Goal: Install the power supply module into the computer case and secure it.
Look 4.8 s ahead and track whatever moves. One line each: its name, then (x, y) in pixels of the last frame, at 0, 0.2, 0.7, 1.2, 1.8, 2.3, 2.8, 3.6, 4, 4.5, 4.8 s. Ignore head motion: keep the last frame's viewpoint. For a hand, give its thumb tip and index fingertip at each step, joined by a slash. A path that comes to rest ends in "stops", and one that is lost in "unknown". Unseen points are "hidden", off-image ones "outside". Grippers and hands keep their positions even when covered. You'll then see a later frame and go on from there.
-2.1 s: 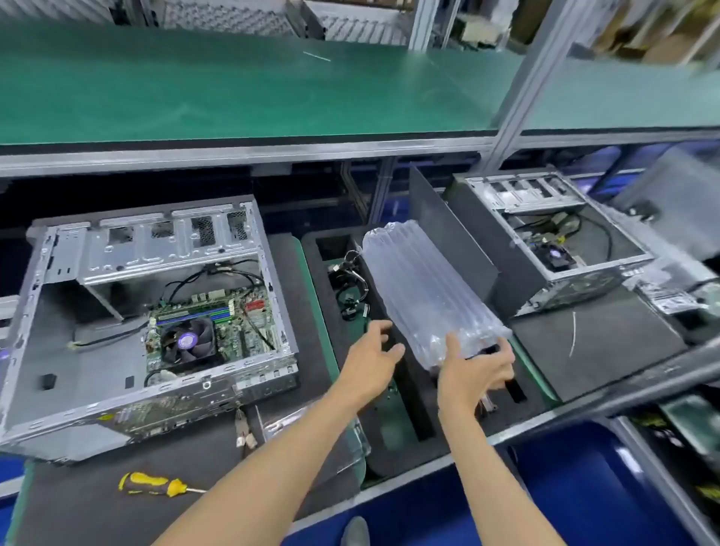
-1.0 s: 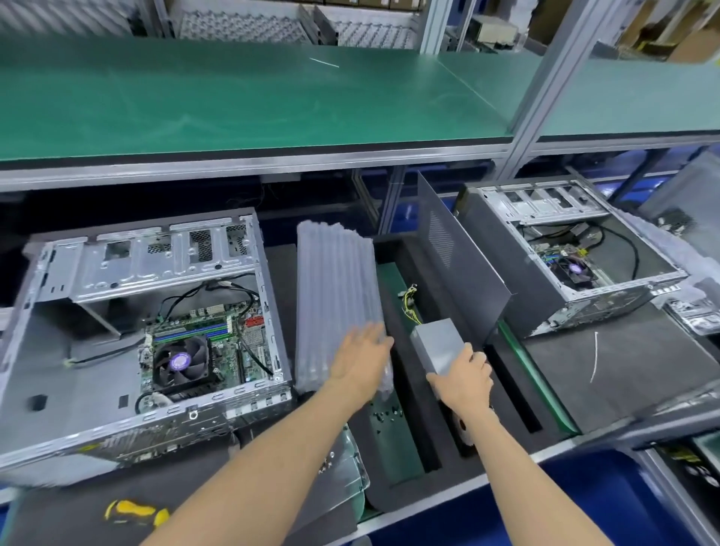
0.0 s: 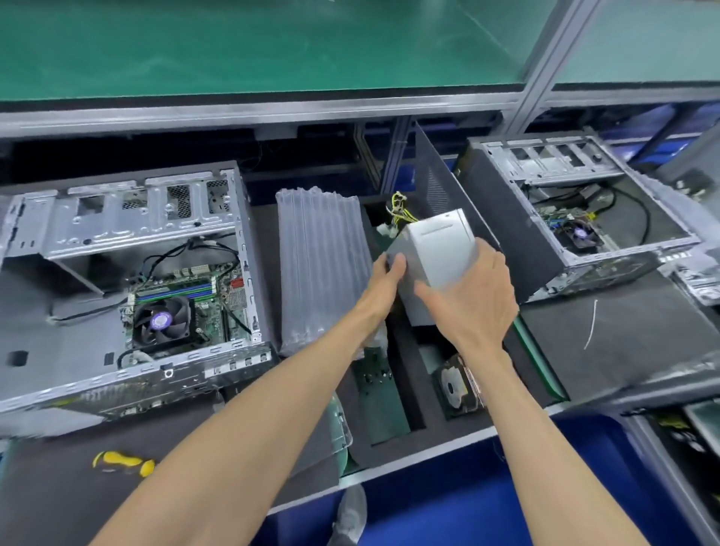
gray power supply unit: (433, 265) (413, 237) (58, 242) outside outside outside outside outside outside stops
left hand: (400, 252)/(387, 251) (364, 208)/(365, 216) (56, 233)/(53, 208) outside (28, 304)/outside (55, 310)/outside (53, 300)/outside outside outside outside outside
right hand: (410, 279)/(472, 246) (393, 252)/(467, 207) (169, 249)/(147, 226) (89, 186)/(80, 190) (107, 267)/(77, 274) (132, 290)/(92, 290) (42, 287)/(67, 290) (36, 307)/(46, 272) (26, 310)/(38, 276) (6, 356)/(51, 260) (17, 367)/(45, 266)

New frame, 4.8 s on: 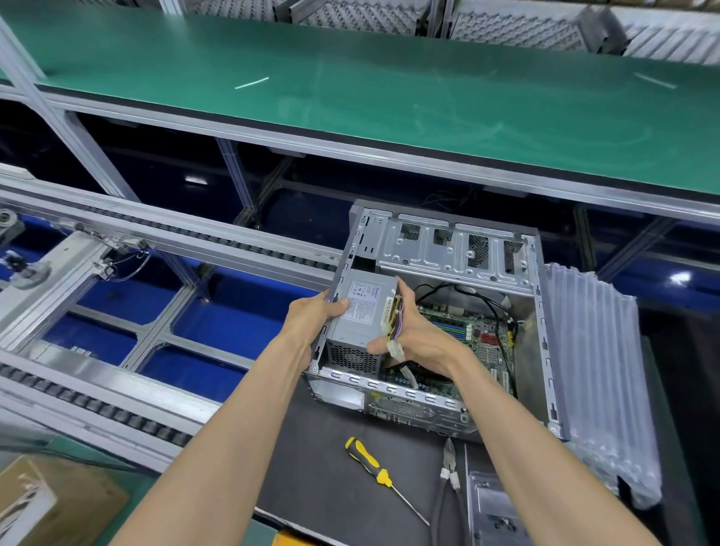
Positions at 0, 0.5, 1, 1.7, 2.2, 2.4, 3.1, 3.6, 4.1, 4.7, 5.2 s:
right hand: (366, 353)/(388, 276) (370, 348)/(384, 288) (373, 344)/(385, 284) (364, 365)/(385, 268) (370, 360)/(378, 273) (375, 358)/(379, 274) (374, 357)/(378, 272) (369, 355)/(380, 269) (367, 361)/(381, 272) (375, 357)/(373, 273) (377, 364)/(372, 279)

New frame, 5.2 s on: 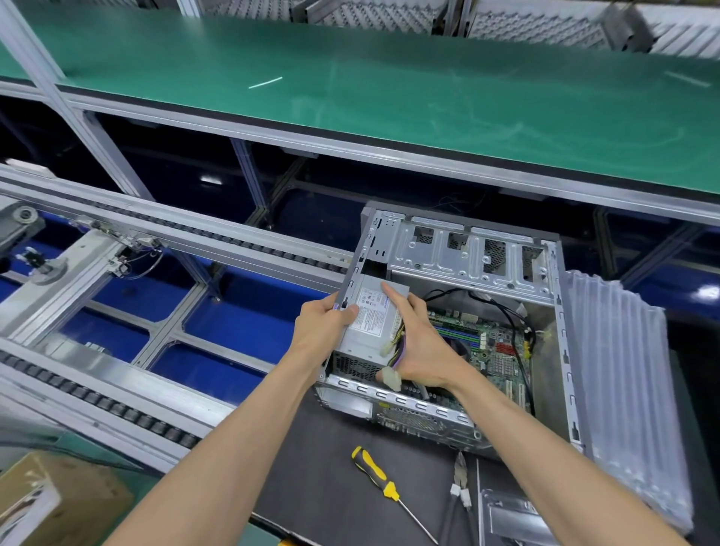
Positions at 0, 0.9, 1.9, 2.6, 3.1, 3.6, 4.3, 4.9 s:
gray power supply unit: (368, 323) (360, 345) (364, 344) (359, 347) (354, 343) (360, 339) (368, 339) (367, 339)
left hand: (355, 308)/(358, 296) (347, 307)/(354, 297) (375, 322)/(375, 293) (398, 315)/(393, 314) (407, 345)/(386, 329) (413, 312)/(391, 318) (415, 306)/(374, 319) (411, 308)/(367, 323)
right hand: (386, 372)/(383, 284) (376, 298)/(373, 315) (376, 294)/(380, 321) (467, 360)/(458, 358) (319, 451)/(347, 413) (322, 454)/(354, 415) (341, 415)/(340, 415) (338, 411)/(335, 412)

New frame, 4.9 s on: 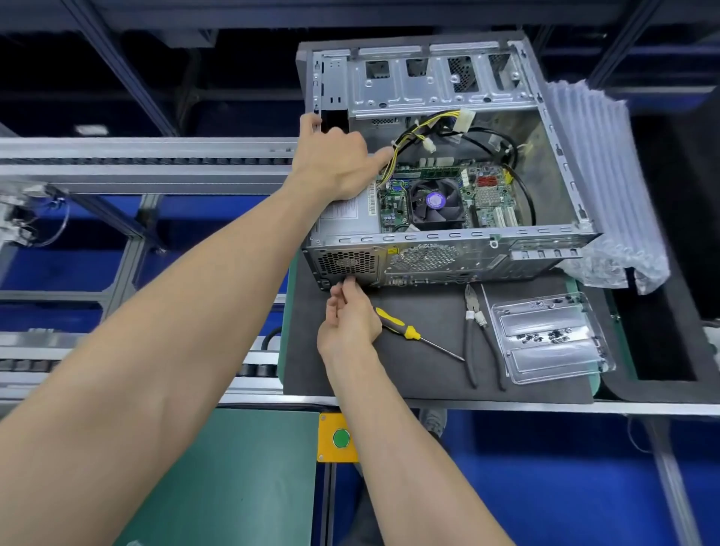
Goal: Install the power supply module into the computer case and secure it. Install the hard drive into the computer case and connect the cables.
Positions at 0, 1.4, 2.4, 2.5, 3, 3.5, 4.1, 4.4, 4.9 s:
clear air-column cushion bag: (608, 184) (608, 184) (566, 182) (565, 181) (566, 190) outside outside stops
gray power supply unit: (345, 211) (329, 211) stops
3.5-inch hard drive: (713, 343) (713, 343) outside outside outside outside outside outside outside
black case fan with bundled cables: hidden hidden hidden hidden hidden outside (669, 154) (659, 174) outside
left hand: (391, 142)/(345, 179) (506, 183)/(489, 189) (694, 277)/(702, 262) (705, 270)/(696, 247) (620, 199)/(567, 153) outside (633, 171)/(593, 149) (629, 168)/(621, 156) (660, 140)/(660, 117)
right hand: (341, 279)/(338, 280) (459, 274)/(448, 273) outside outside outside outside outside outside outside

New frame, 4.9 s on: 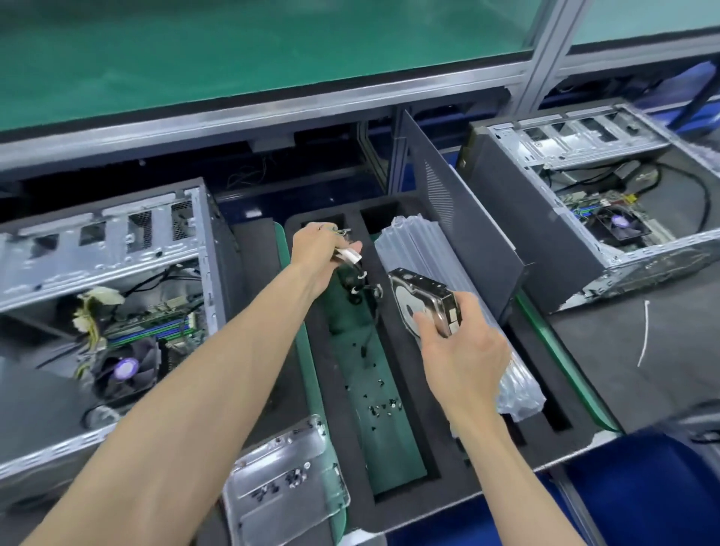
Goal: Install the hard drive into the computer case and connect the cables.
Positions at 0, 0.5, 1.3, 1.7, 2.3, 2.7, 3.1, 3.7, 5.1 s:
3.5-inch hard drive: (424, 304) (145, 318) (31, 377) (18, 338) (19, 328) (33, 333) (79, 339) (126, 314) (141, 306)
black case fan with bundled cables: (347, 257) (50, 224) outside outside stops
left hand: (344, 249)/(337, 229) (103, 233)/(69, 181) (4, 395)/(38, 326) (63, 293)/(86, 319) (70, 301)/(82, 299) (72, 309)/(76, 309) (115, 319)/(133, 314) (130, 298)/(139, 284) (116, 310)/(136, 307)
right hand: (422, 308)/(440, 308) (253, 281)/(271, 309) (124, 331)/(142, 321) (105, 306)/(123, 318) (147, 349)/(95, 276) (92, 324)/(114, 318) (119, 338)/(137, 332) (150, 333)/(163, 329) (165, 319)/(175, 320)

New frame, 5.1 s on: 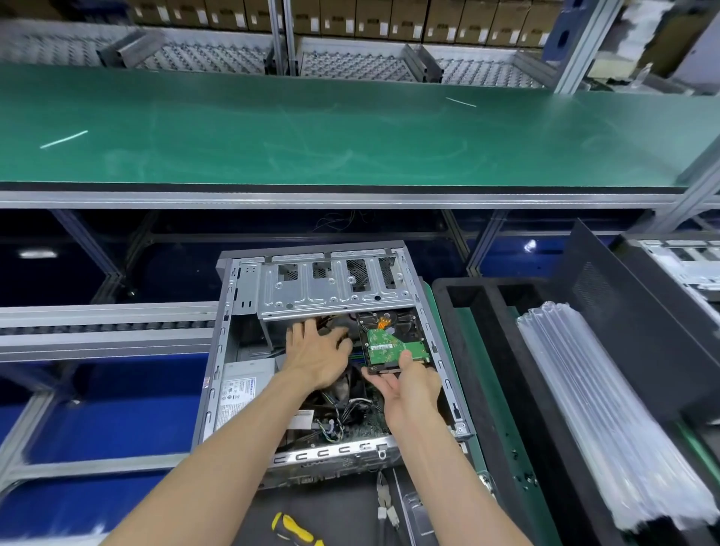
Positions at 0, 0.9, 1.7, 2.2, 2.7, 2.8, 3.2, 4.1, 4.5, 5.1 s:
3.5-inch hard drive: (394, 341) (391, 338) (392, 338) (381, 313) stops
black case fan with bundled cables: (335, 396) (335, 396) (335, 396) (335, 396) (335, 396) (335, 396) (338, 379) (337, 376) (341, 392) (356, 412)
left hand: (344, 336)/(342, 335) (362, 348)/(358, 319) (352, 332)/(348, 312) (357, 339)/(359, 322) (342, 345)/(339, 340) (341, 361)/(333, 347) (324, 345)/(327, 344) (308, 339)/(303, 334) (314, 360)/(310, 349) (346, 383)/(353, 373)
right hand: (396, 354)/(397, 356) (392, 355)/(395, 353) (396, 350)/(401, 354) (387, 317)/(396, 317) (376, 346)/(377, 329) (360, 357)/(360, 360) (361, 391)/(382, 401) (397, 382)/(401, 378) (392, 385)/(387, 379) (367, 387)/(361, 370)

